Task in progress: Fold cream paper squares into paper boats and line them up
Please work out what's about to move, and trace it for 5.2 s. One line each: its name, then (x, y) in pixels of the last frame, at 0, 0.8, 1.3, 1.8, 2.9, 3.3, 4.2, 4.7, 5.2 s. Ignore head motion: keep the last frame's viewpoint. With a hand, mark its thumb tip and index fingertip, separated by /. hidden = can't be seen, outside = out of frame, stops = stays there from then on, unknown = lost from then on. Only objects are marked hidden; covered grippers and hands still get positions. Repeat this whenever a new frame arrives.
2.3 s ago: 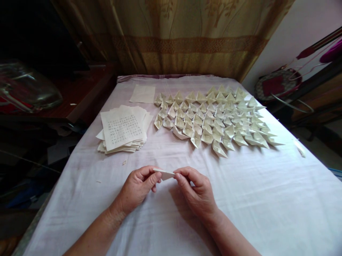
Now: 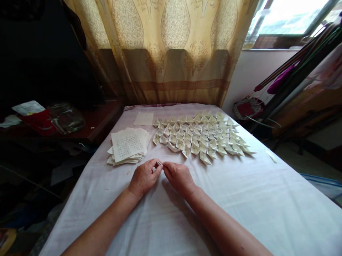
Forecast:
folded cream paper boat: (160, 164) (163, 167) (163, 167) (163, 166) (163, 168) (164, 167) (164, 168) (166, 168) (167, 171)
left hand: (161, 166)/(162, 167) (158, 167)/(161, 164) (157, 169)/(162, 167) (158, 173)/(164, 169) (156, 175)/(165, 170) (155, 177)/(165, 171) (162, 170)/(163, 167) (165, 167)/(165, 167) (165, 168)/(165, 172)
right hand: (165, 168)/(162, 169) (169, 168)/(163, 163) (168, 168)/(163, 165) (167, 171)/(163, 169) (168, 170)/(164, 168) (169, 174)/(163, 169) (168, 173)/(164, 168) (169, 169)/(168, 173) (172, 168)/(171, 174)

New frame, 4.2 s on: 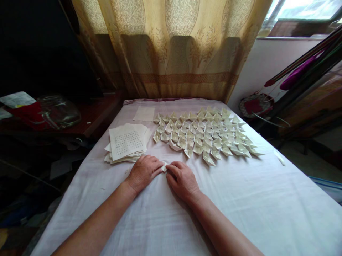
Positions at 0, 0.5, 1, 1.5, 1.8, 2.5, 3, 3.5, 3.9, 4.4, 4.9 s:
folded cream paper boat: (164, 167) (166, 168) (167, 172) (167, 171) (168, 168) (167, 172) (169, 174) (168, 175) (168, 175) (168, 170) (168, 174)
left hand: (162, 170)/(163, 166) (165, 168)/(165, 167) (165, 168)/(165, 173) (167, 168)/(166, 168) (169, 169)/(167, 174) (167, 172)/(167, 174) (166, 172)/(167, 174) (166, 171)/(168, 176) (166, 171)/(168, 175) (164, 167)/(165, 172) (166, 170)/(168, 174)
right hand: (168, 173)/(164, 168) (170, 169)/(168, 173) (172, 169)/(172, 175) (172, 169)/(173, 176) (172, 167)/(173, 174) (170, 171)/(169, 172) (171, 171)/(170, 174) (171, 172)/(169, 175) (172, 172)/(170, 175) (176, 167)/(174, 171) (171, 170)/(169, 173)

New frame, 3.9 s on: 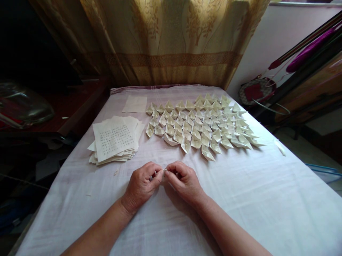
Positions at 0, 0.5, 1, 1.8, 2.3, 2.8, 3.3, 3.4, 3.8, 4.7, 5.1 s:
folded cream paper boat: (164, 176) (162, 170) (163, 174) (163, 167) (164, 165) (163, 171) (164, 174) (165, 173) (162, 173) stops
left hand: (161, 171)/(163, 176) (158, 167)/(160, 172) (161, 170)/(163, 175) (157, 162)/(158, 164) (153, 165)/(153, 165) (158, 179)/(163, 172) (159, 177)/(162, 176) (161, 177)/(162, 177) (160, 177)/(161, 177) (157, 168)/(156, 172) (157, 169)/(156, 169)
right hand: (168, 172)/(166, 175) (172, 167)/(170, 170) (166, 170)/(165, 174) (171, 164)/(170, 167) (177, 162)/(175, 165) (173, 168)/(169, 171) (173, 169)/(169, 173) (175, 169)/(172, 173) (164, 177)/(166, 177) (165, 169)/(167, 172) (164, 170)/(168, 173)

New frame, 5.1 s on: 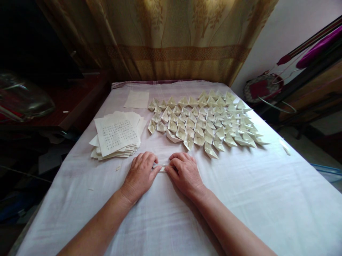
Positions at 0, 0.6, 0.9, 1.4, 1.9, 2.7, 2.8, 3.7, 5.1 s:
left hand: (159, 165)/(157, 165) (160, 167)/(159, 167) (159, 170)/(158, 168) (156, 168)/(153, 168) (159, 170)/(157, 167) (167, 171)/(165, 174) (166, 171)/(166, 174) (164, 176)/(164, 183) (161, 169)/(163, 166)
right hand: (166, 166)/(170, 169) (165, 167)/(166, 168) (166, 169)/(167, 168) (171, 167)/(171, 169) (170, 170)/(169, 165) (168, 172)/(167, 172) (169, 172)/(167, 173) (169, 177)/(167, 180) (176, 171)/(173, 172)

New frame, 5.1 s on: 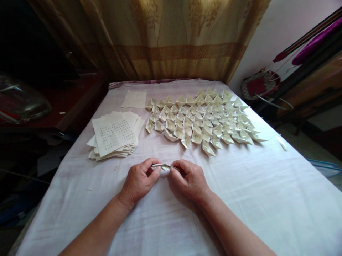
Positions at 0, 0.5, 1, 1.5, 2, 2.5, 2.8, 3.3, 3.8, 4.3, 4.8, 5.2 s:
folded cream paper boat: (164, 168) (164, 169) (162, 170) (163, 174) (165, 178) (164, 177) (166, 176) (165, 175) (162, 173) (160, 169) stops
left hand: (159, 169)/(160, 166) (159, 170)/(161, 167) (160, 169)/(162, 168) (157, 173)/(163, 162) (159, 175)/(166, 162) (158, 175)/(166, 168) (161, 175)/(167, 171) (161, 172)/(162, 170) (166, 174)/(165, 165) (161, 168)/(161, 161) (160, 163)/(155, 162) (162, 165)/(157, 162)
right hand: (173, 170)/(171, 171) (171, 171)/(170, 173) (167, 170)/(166, 171) (168, 172)/(162, 177) (170, 175)/(170, 182) (170, 173)/(168, 178) (170, 171)/(166, 174) (167, 172)/(165, 170) (168, 170)/(164, 170) (170, 168)/(166, 166) (168, 174)/(163, 167) (166, 175)/(160, 164)

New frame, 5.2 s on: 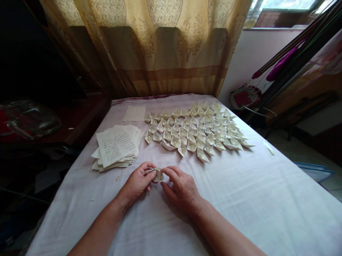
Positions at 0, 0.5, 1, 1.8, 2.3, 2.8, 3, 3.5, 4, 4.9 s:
folded cream paper boat: (158, 175) (157, 174) (157, 173) (156, 177) (160, 174) (236, 154) (235, 156) (231, 154) (231, 153) (231, 157)
left hand: (161, 171)/(156, 170) (161, 171)/(162, 167) (162, 171)/(163, 167) (159, 170)/(160, 171) (159, 169)/(160, 168) (160, 171)/(159, 168) (161, 171)/(159, 168) (161, 172)/(159, 168) (160, 173)/(158, 168) (117, 163)/(115, 149)
right hand: (165, 181)/(159, 171) (162, 177)/(161, 179) (163, 176)/(160, 178) (163, 181)/(159, 178) (163, 180)/(164, 182) (238, 158)/(236, 156) (237, 160)/(235, 158) (235, 158)/(233, 153) (237, 158)/(235, 150) (180, 174)/(178, 174)

